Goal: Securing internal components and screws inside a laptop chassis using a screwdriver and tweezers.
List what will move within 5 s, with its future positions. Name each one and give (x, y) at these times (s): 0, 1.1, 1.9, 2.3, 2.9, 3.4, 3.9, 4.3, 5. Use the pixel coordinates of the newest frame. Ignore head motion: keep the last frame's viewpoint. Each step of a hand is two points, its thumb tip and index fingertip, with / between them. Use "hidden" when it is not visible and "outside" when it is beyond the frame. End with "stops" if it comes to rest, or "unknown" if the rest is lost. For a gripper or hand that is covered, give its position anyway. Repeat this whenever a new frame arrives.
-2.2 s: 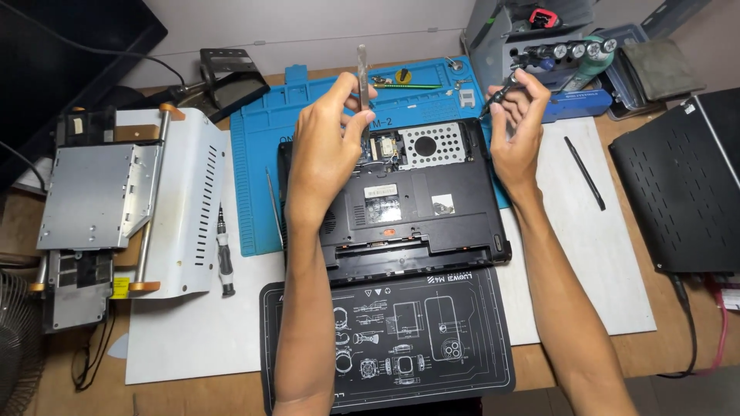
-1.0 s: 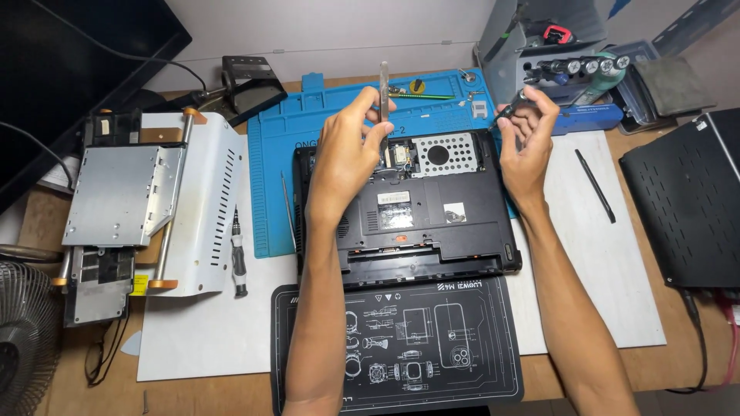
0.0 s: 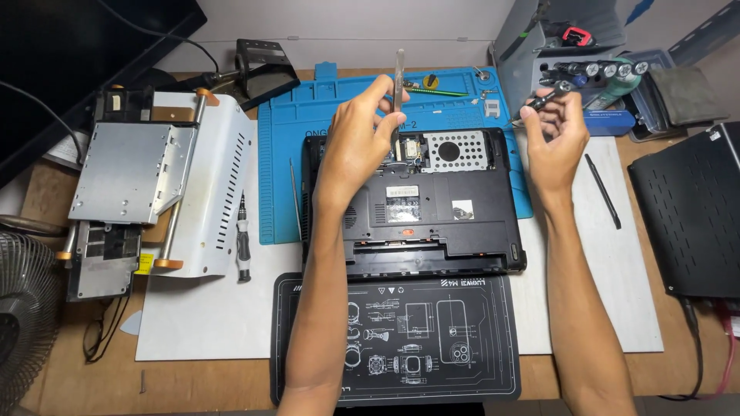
metal tweezers: (398, 95) (393, 91) (379, 89) (385, 94) (374, 94) (360, 104) (356, 105) (356, 104) (362, 109)
black precision screwdriver: (540, 102) (434, 221) (433, 220) (431, 221) (442, 225) (472, 213) (485, 206) stops
left hand: (400, 115)/(408, 99) (397, 114)/(404, 102) (386, 105)/(388, 99) (392, 108)/(397, 100) (385, 103)/(384, 96) (375, 100)/(373, 102) (367, 100)/(373, 98) (364, 99)/(372, 91) (373, 106)/(379, 101)
right hand: (527, 106)/(543, 91) (450, 230)/(445, 227) (435, 230)/(445, 224) (436, 235)/(440, 223) (441, 237)/(454, 224) (472, 224)/(493, 215) (484, 219)/(491, 206) (485, 216)/(493, 202) (488, 216)/(496, 201)

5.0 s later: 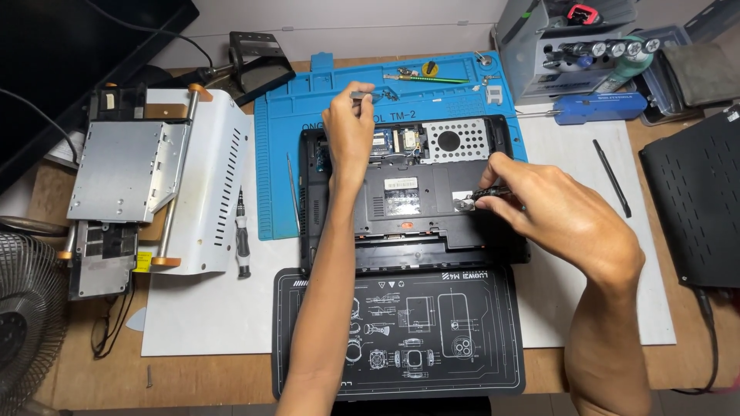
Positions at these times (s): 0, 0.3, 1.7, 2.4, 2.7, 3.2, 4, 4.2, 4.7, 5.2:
metal tweezers: (357, 99) (362, 99) (367, 98) (378, 109) stops
black precision screwdriver: (487, 193) (486, 193) (480, 160) (468, 160) (466, 161) (466, 162) (464, 165) (463, 165) (461, 164) (454, 166)
left hand: (368, 96)/(374, 90) (371, 97)/(378, 90) (365, 91)/(374, 98) (377, 93)/(383, 104) stops
right hand: (486, 206)/(494, 191) (486, 206)/(494, 191) (476, 170)/(483, 162) (468, 170)/(467, 161) (465, 172)/(466, 164) (463, 173)/(464, 165) (462, 176)/(466, 168) (461, 177)/(465, 169) (462, 176)/(463, 166) (450, 177)/(452, 169)

